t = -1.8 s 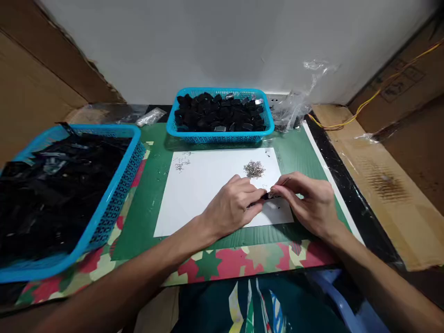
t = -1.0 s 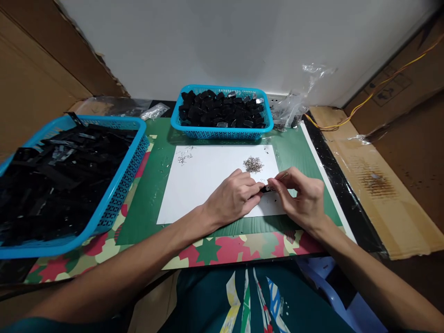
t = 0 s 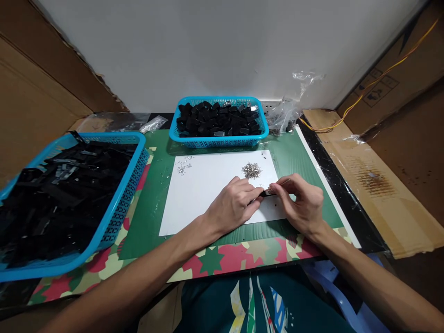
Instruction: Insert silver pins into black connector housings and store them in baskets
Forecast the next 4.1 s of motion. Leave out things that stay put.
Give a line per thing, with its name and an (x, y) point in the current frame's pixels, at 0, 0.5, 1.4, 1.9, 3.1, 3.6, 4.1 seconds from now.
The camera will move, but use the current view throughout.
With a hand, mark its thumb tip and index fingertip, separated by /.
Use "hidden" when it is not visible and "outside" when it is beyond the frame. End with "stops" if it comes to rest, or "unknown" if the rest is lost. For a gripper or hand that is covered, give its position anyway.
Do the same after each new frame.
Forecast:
black connector housing: (264, 193) (264, 178) (223, 157) (224, 163) (245, 171) (242, 168) (257, 192)
left hand: (260, 197)/(264, 197) (253, 186)/(255, 178) (228, 161)/(219, 162) (230, 167)/(224, 168) (249, 176)/(249, 188) (248, 178)/(254, 174) (261, 199)/(262, 196)
right hand: (275, 183)/(276, 188) (288, 150)/(280, 154) (249, 185)/(246, 188) (253, 185)/(248, 188) (252, 181)/(251, 180) (256, 174)/(259, 176) (270, 193)/(277, 198)

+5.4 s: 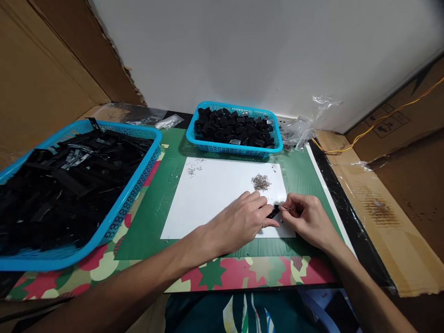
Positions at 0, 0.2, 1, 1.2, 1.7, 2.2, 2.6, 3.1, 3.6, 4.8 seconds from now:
left hand: (279, 225)/(269, 219) (278, 224)/(268, 220) (279, 226)/(275, 211) (280, 226)/(274, 210) (279, 225)/(275, 211) (280, 225)/(275, 212) (279, 225)/(274, 212) (280, 226)/(273, 213) stops
right hand: (281, 211)/(291, 218) (281, 209)/(288, 217) (292, 193)/(286, 199) (282, 202)/(283, 210) (283, 209)/(279, 215) (285, 207)/(283, 214) (284, 208)/(281, 214) (284, 211)/(281, 218) (281, 207)/(280, 212) (294, 207)/(284, 207)

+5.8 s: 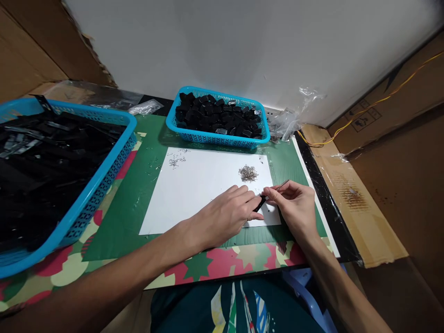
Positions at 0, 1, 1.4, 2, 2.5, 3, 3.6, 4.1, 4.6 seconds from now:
black connector housing: (260, 203) (259, 199) (257, 202) (258, 206) (258, 203) (199, 79) hidden hidden hidden
thin metal rod tool: hidden (281, 182) (285, 187) (281, 186) (285, 186) (268, 203) (269, 204) (275, 205) (269, 209)
left hand: (262, 217)/(260, 206) (260, 208)/(260, 204) (259, 213)/(260, 205) (263, 221)/(263, 206) (260, 214)/(263, 201) (207, 84)/(200, 88) (196, 90)/(192, 84) (64, 122)/(68, 119) (68, 139)/(72, 133)
right hand: (265, 190)/(272, 196) (266, 189)/(274, 194) (275, 190)/(270, 194) (268, 189)/(269, 194) (274, 187)/(275, 195) (264, 210)/(260, 210) (269, 212)/(262, 212) (274, 216)/(264, 196) (270, 217)/(260, 204)

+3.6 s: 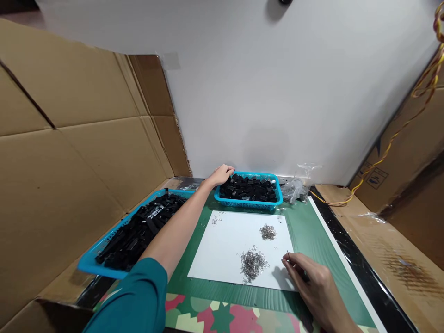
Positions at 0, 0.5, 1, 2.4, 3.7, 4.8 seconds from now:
black connector housing: hidden hidden (179, 200) (249, 224) (267, 223) (280, 249)
left hand: (237, 173)/(235, 169) (181, 197)/(182, 195) (180, 205)/(181, 202) (257, 209)/(259, 213) (272, 237)/(273, 242) (282, 261)/(284, 253)
right hand: (289, 264)/(283, 264) (293, 269)/(285, 249) (292, 271)/(282, 257) (278, 243)/(284, 247) (273, 243)/(277, 239) (291, 243)/(292, 251)

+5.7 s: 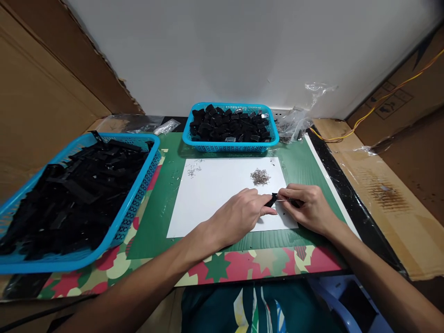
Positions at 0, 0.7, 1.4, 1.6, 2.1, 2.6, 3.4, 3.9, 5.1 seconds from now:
black connector housing: (271, 201) (271, 200) (272, 201) (272, 201) (271, 195) (236, 161) (246, 164) (244, 165) (257, 174)
thin metal rod tool: (284, 200) (286, 193) (288, 186) (287, 187) (296, 179) hidden hidden hidden hidden
left hand: (275, 211)/(270, 207) (275, 212)/(270, 208) (277, 215)/(273, 207) (277, 215)/(274, 209) (275, 204)/(274, 200) (240, 166)/(238, 151) (252, 174)/(256, 180) (249, 175)/(254, 181) (260, 191)/(261, 196)
right hand: (284, 199)/(280, 206) (294, 187)/(286, 187) (281, 188)/(284, 190) (281, 188)/(285, 191) (286, 181)/(286, 187) (265, 186)/(265, 192) (259, 201)/(259, 205) (258, 203)/(256, 202) (264, 186)/(266, 191)

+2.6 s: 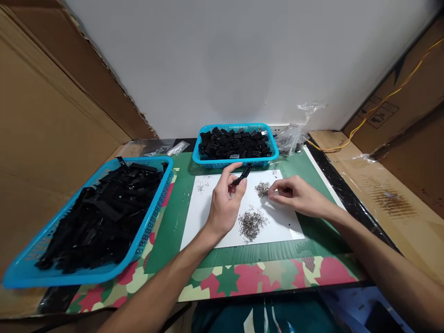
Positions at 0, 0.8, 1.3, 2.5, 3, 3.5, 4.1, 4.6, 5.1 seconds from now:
black connector housing: (242, 176) (252, 178) (250, 178) (262, 186) (261, 190) (262, 191) (257, 185) (257, 184) (265, 189)
left hand: (246, 180)/(244, 167) (257, 186)/(262, 192) (255, 187)/(260, 193) (266, 202)/(267, 207) (263, 203)/(263, 210) (263, 203)/(263, 208) (259, 197)/(259, 204) (261, 198)/(262, 202) (268, 198)/(266, 208)
right hand: (271, 197)/(271, 202) (266, 212)/(267, 215) (266, 213)/(263, 213) (269, 197)/(271, 201) (266, 199)/(265, 201) (265, 204)/(264, 207) (263, 218)/(268, 224) (263, 217)/(265, 223) (277, 200)/(268, 201)

